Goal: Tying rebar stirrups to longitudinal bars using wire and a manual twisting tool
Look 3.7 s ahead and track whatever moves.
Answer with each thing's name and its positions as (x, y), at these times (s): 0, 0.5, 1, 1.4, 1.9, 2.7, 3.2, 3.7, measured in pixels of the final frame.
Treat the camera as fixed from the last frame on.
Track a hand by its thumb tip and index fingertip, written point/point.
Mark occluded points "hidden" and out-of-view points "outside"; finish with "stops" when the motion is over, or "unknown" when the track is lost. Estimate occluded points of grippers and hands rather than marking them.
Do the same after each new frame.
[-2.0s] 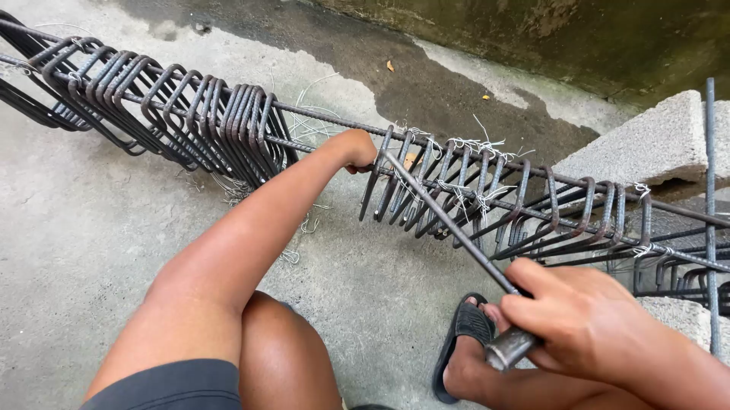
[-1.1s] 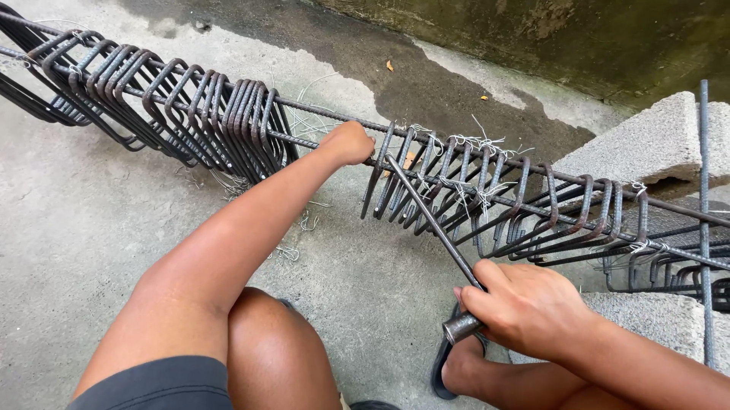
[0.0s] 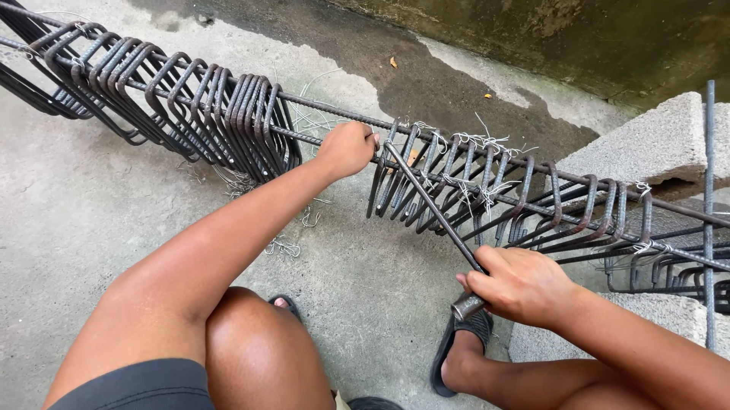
T-handled metal wire twisting hook: (443, 222) (442, 208) (434, 201) (416, 237) (413, 218) (420, 223) (478, 173) (486, 135)
right hand: (477, 287)/(480, 281) (473, 274)/(479, 260) (457, 266)/(467, 259) (424, 325)/(428, 303) (408, 286)/(416, 278) (421, 307)/(434, 305) (522, 191)/(517, 180) (548, 125)/(570, 119)

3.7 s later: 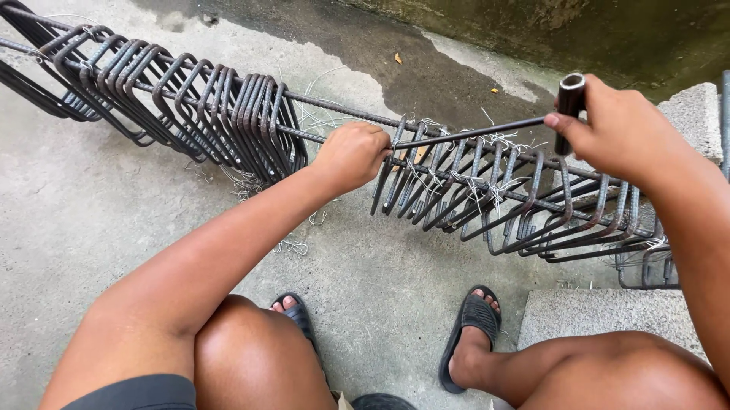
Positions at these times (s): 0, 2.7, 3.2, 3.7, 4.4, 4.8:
T-handled metal wire twisting hook: (493, 130) hidden (310, 143) (336, 214) (407, 242) (411, 232)
left hand: (385, 148)/(376, 152) (384, 158)/(387, 162) (391, 268)/(396, 260) (364, 373)/(361, 362) outside/(371, 381) outside/(380, 376)

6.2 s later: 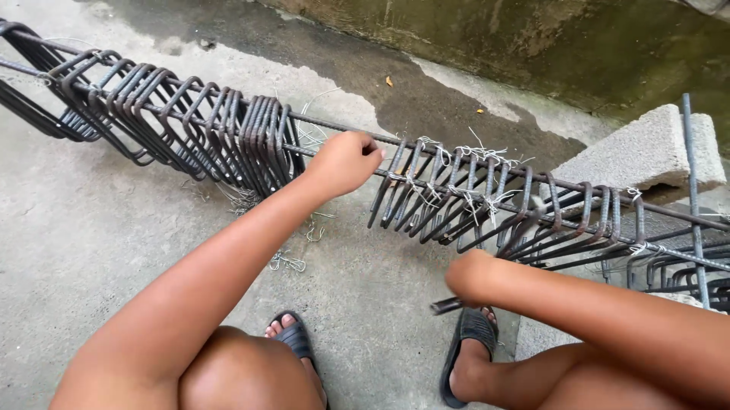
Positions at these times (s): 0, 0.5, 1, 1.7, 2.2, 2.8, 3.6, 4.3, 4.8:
T-handled metal wire twisting hook: (473, 296) (483, 281) (495, 272) (490, 192) (460, 197) (466, 183) (455, 188) (454, 184) (446, 189)
left hand: (380, 155)/(377, 160) (395, 154)/(379, 163) (397, 151)/(386, 158) (395, 175)/(369, 179) (397, 173)/(378, 174) (393, 180)/(378, 174) (395, 178)/(379, 173) (392, 185)/(377, 174) (392, 185)/(377, 172)
right hand: (456, 292)/(463, 286) (506, 284)/(507, 282) (518, 275)/(526, 275) (501, 202)/(527, 220) (468, 203)/(488, 213) (472, 194)/(492, 206) (463, 194)/(480, 208) (458, 191)/(476, 208) (453, 195)/(472, 207)

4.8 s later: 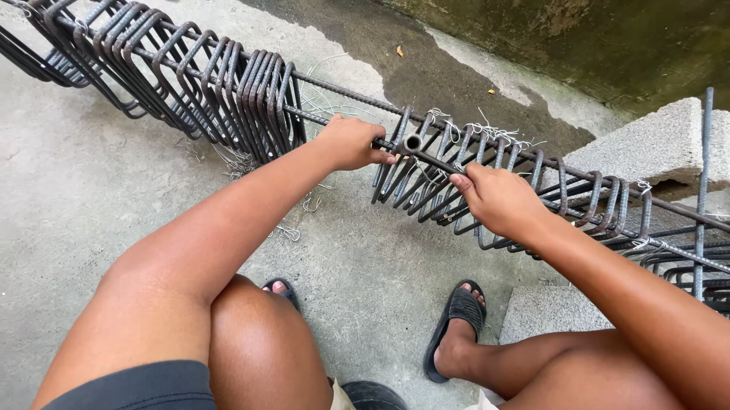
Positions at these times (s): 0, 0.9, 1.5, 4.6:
T-handled metal wire twisting hook: (451, 169) (464, 151) (684, 251) (581, 211)
left hand: (394, 160)/(379, 146) (391, 158)/(378, 145) (397, 126)/(374, 143) (320, 227)/(317, 222)
right hand: (458, 175)/(475, 189) (465, 162)/(478, 184) outside (591, 226)/(578, 226)

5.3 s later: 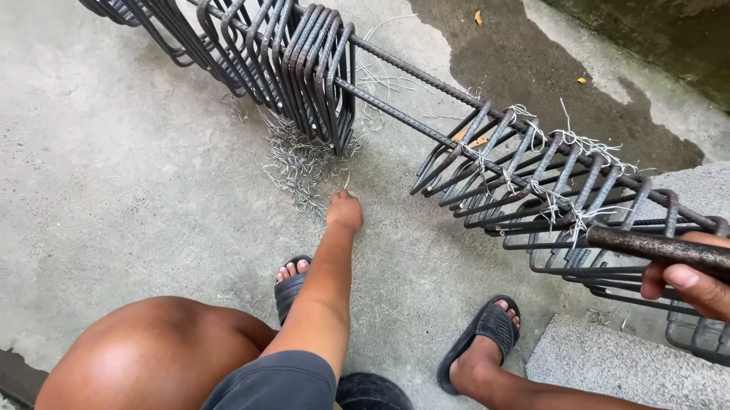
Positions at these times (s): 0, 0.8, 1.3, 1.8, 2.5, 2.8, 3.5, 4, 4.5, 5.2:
T-handled metal wire twisting hook: (673, 251) (682, 301) (588, 305) (470, 338) (432, 272) (409, 271) (427, 273) (449, 275) stops
bent looped silver tie wire: hidden hidden hidden hidden hidden hidden hidden (217, 358) (283, 127) (548, 126)
left hand: (352, 212)/(349, 204) (321, 181)/(316, 180) (302, 172)/(307, 168) (323, 181)/(322, 183) (297, 167)/(285, 163) (232, 146)/(221, 148) (223, 374)/(203, 356) (224, 366)/(217, 354) (281, 142)/(291, 114) (544, 129)/(558, 112)
right hand: (673, 268)/(654, 271) (619, 288)/(625, 309) (546, 299)/(558, 314) (480, 347)/(476, 343) (410, 266)/(409, 259) (410, 271)/(409, 268) (474, 253)/(474, 245) (529, 268)/(530, 256) (601, 201)/(601, 190) (614, 154)/(618, 126)

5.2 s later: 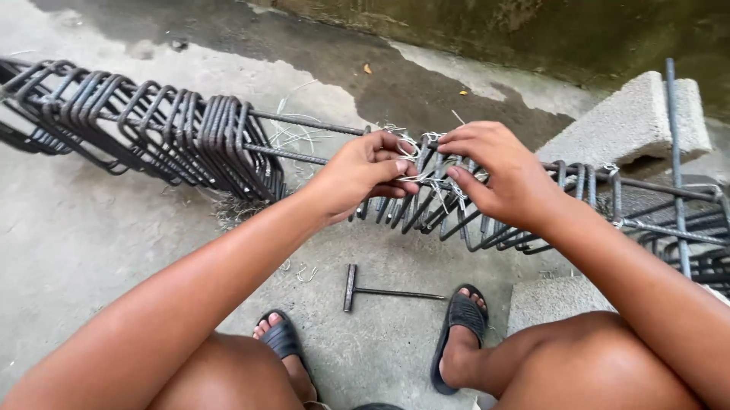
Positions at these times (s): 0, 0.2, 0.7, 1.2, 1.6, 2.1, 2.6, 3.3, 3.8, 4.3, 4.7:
bent looped silver tie wire: (406, 159) (405, 165) (432, 191) (442, 168) (460, 157) (474, 158) (472, 153) (432, 185) (441, 207) (430, 196) (425, 196)
left hand: (403, 163)/(410, 147) (399, 167)/(404, 152) (416, 177)/(414, 186) (422, 158)/(425, 176) (444, 165)/(443, 188) (453, 175)/(451, 204) (459, 166)/(462, 184) (415, 202)/(401, 204) (393, 204)/(391, 229) (386, 192)/(375, 200) (379, 194)/(373, 192)
right hand: (448, 167)/(442, 148) (452, 171)/(448, 159) (464, 197)/(460, 211) (446, 167)/(436, 154) (465, 148)/(441, 124) (462, 176)/(458, 162) (465, 160)/(467, 156) (454, 173)/(464, 211) (446, 181)/(437, 208) (450, 197)/(444, 227) (452, 211)/(438, 213)

